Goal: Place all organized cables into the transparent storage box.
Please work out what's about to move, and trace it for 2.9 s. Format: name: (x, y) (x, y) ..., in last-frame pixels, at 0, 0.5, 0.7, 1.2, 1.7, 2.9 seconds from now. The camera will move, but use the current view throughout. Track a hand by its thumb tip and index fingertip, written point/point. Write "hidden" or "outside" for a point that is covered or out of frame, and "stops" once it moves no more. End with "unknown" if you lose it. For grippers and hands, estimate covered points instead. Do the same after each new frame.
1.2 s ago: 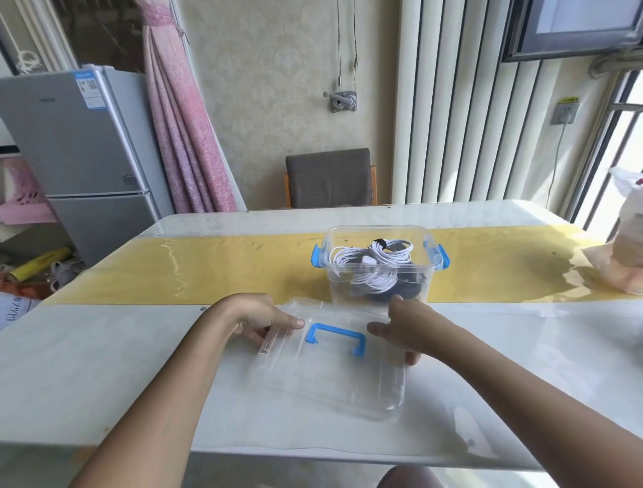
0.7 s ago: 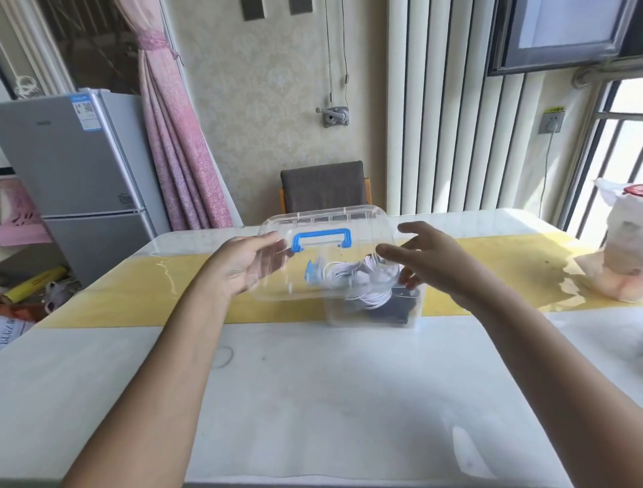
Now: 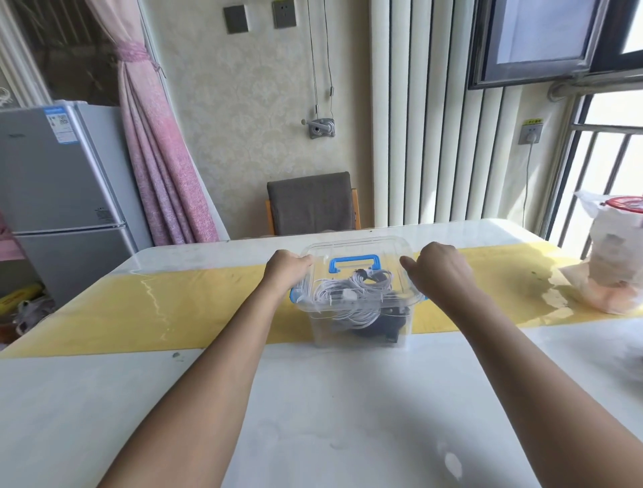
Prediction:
clear plastic lid with blue handle: (357, 270) (359, 279) (357, 280) (357, 280) (353, 277) (313, 243)
transparent storage box with cables: (359, 307) (359, 307) (359, 309) (358, 311) (353, 308) (315, 267)
left hand: (309, 259)/(295, 268) (319, 269)/(308, 290) (315, 289)/(307, 294) (311, 291)/(296, 299) (354, 306)/(331, 279) (308, 264)/(291, 258)
right hand: (411, 256)/(428, 274) (410, 270)/(420, 287) (404, 270)/(416, 285) (412, 274)/(412, 287) (415, 272)/(413, 285) (388, 305)/(385, 301)

